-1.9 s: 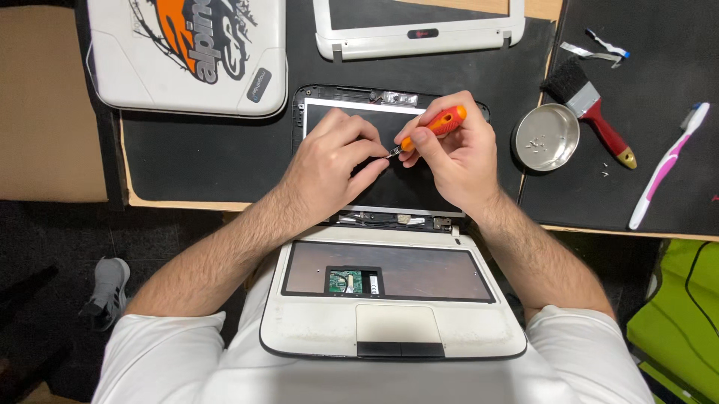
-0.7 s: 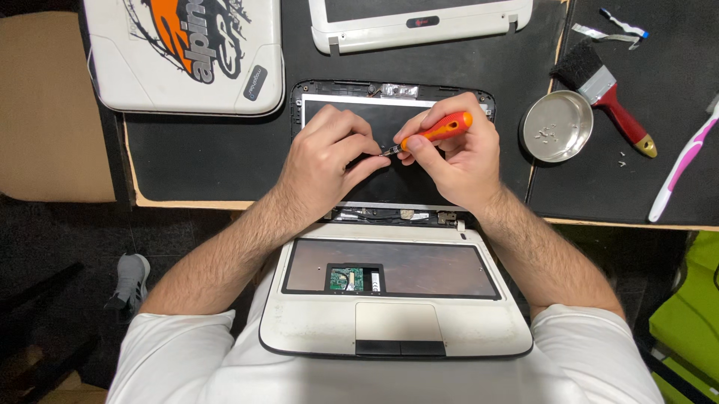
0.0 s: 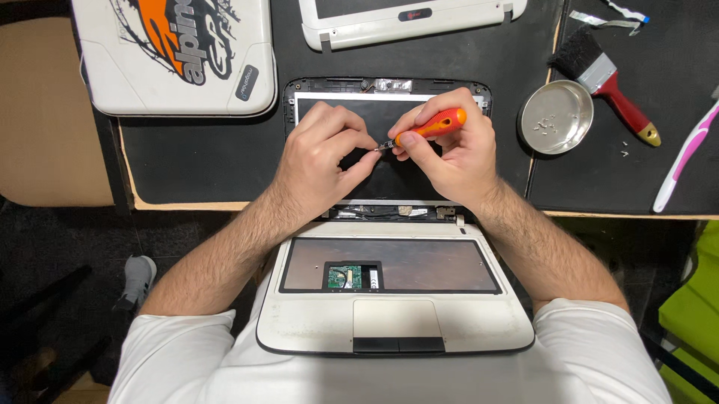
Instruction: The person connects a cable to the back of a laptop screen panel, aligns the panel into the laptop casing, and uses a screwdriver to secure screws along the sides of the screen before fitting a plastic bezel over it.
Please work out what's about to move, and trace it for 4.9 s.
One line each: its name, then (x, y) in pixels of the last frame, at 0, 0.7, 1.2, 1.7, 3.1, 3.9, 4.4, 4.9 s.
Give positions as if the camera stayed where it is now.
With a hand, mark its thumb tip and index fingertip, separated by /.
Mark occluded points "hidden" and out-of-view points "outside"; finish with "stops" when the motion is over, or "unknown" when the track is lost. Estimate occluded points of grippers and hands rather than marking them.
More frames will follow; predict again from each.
orange and red screwdriver: (426, 129) (559, 113) (551, 101) (546, 99) (511, 96) (520, 91) (515, 94) (525, 90)
tiny silver screw: (376, 149) (490, 107) (490, 105) (488, 105) hidden hidden hidden hidden
left hand: (373, 146)/(372, 147) (459, 167)/(469, 117) (457, 176)/(481, 114) (460, 174)/(479, 115) (461, 175)/(478, 115) (461, 174)/(481, 116) (460, 174)/(479, 117) (454, 175)/(482, 117)
right hand: (400, 135)/(418, 119) (553, 99)/(577, 99) (541, 85)/(561, 84) (535, 83)/(559, 84) (519, 76)/(578, 90) (518, 94)/(542, 80) (517, 95)/(529, 93) (514, 97)/(532, 88)

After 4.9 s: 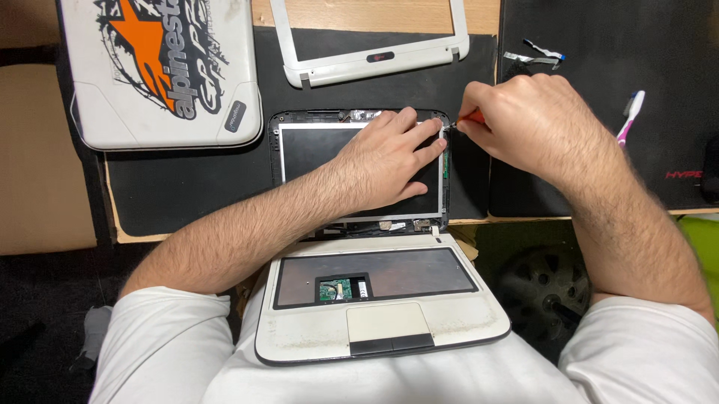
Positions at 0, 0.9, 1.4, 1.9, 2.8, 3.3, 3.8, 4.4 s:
orange and red screwdriver: (474, 117) (473, 119) (473, 122) (403, 118) (386, 121) (387, 120) (374, 130) (373, 126)
left hand: (424, 192)/(442, 140) (424, 192)/(441, 139) (407, 197)/(424, 147) (294, 187)/(284, 198) (291, 180)/(293, 185) (301, 178)/(297, 189) (293, 173)/(294, 177) (297, 173)/(296, 183)
right hand: (467, 122)/(479, 115) (469, 120)/(474, 121) (472, 132)/(478, 118) (383, 129)/(389, 117) (369, 139)/(375, 115) (369, 137)/(374, 115) (361, 151)/(364, 121) (358, 145)/(374, 116)

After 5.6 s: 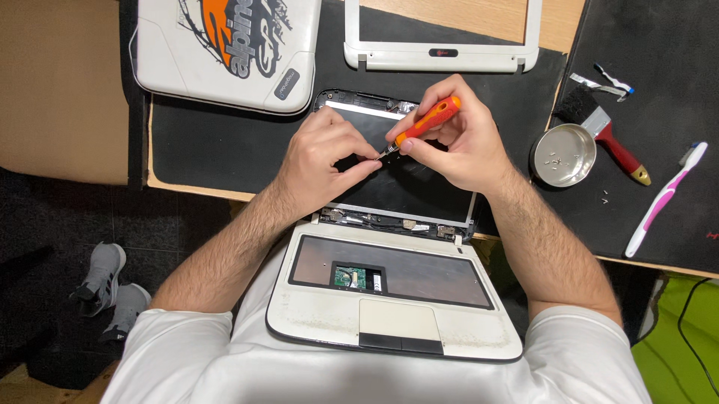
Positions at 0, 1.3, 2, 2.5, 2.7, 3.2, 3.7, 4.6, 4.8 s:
orange and red screwdriver: (424, 125) (405, 136) (317, 161) (316, 162) (314, 172) hidden hidden hidden hidden
tiny silver screw: (377, 158) (360, 169) (300, 203) (301, 200) (300, 201) hidden hidden hidden hidden
left hand: (383, 160)/(374, 156) (306, 169)/(311, 164) (300, 201)/(305, 149) (300, 201)/(305, 149) (299, 200)/(306, 148) (301, 202)/(307, 147) (303, 201)/(308, 144) (304, 201)/(302, 146) (294, 204)/(303, 146)
right hand: (400, 144)/(425, 115) (383, 151)/(405, 123) (310, 184)/(309, 149) (308, 185)/(306, 152) (307, 189)/(304, 163) (301, 201)/(300, 193) (308, 201)/(305, 197) (316, 192)/(330, 205) (295, 211)/(320, 191)

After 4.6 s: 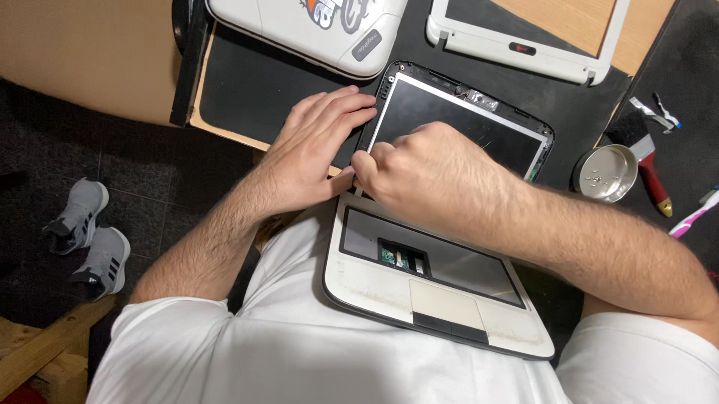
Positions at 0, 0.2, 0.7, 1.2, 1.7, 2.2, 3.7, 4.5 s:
right hand: (380, 164)/(393, 180) (356, 180)/(387, 163) (368, 162)/(370, 176) (374, 159)/(398, 174) (373, 162)/(381, 170) (370, 173)/(370, 169) (382, 173)/(376, 169) (382, 166)/(374, 163)

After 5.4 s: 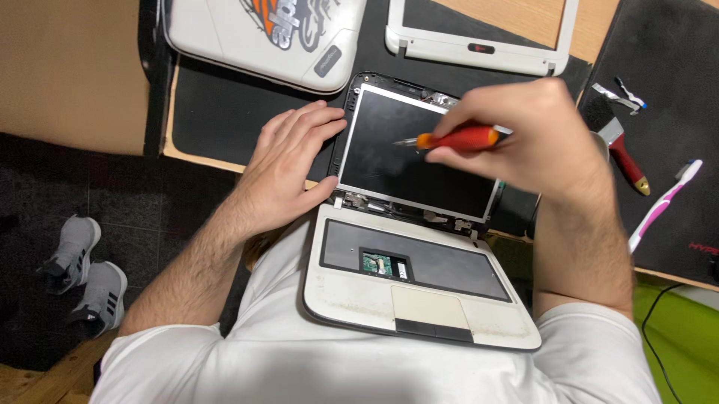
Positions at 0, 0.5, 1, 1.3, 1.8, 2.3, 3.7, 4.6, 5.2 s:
orange and red screwdriver: (452, 139) (457, 119) (451, 119) (452, 101) (406, 68) (407, 70) (408, 60) (403, 59) (392, 68)
tiny silver screw: hidden (418, 152) (419, 152) (408, 145) (364, 121) (368, 117) (363, 92) stops
left hand: (331, 179)/(344, 125) (330, 177)/(347, 122) (331, 178)/(347, 122) (332, 161)/(348, 120) (373, 117)/(368, 113) (370, 116)/(363, 123) (345, 117)/(358, 108) (343, 116)/(357, 94) (341, 119)/(357, 92)
right hand: (425, 159)/(444, 140) (436, 123)/(450, 117) (429, 126)/(444, 118) (431, 105)/(450, 89) (386, 78)/(403, 50) (387, 78)/(406, 54) (385, 73)/(412, 49) (381, 67)/(406, 46) (377, 80)/(392, 50)

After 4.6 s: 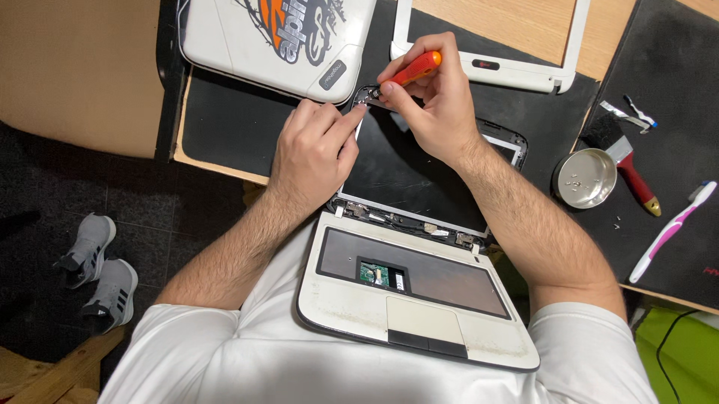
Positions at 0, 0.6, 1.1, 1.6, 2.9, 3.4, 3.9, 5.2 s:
orange and red screwdriver: (407, 75) (395, 84) (394, 86) (398, 87) (399, 81) (396, 86) (385, 89) hidden
right hand: (385, 83)/(410, 63) (381, 95)/(395, 67) (381, 93)/(395, 72) (382, 94)/(397, 73) (384, 90)/(403, 63) (382, 93)/(397, 70) (373, 98)/(383, 81) (343, 86)/(399, 89)

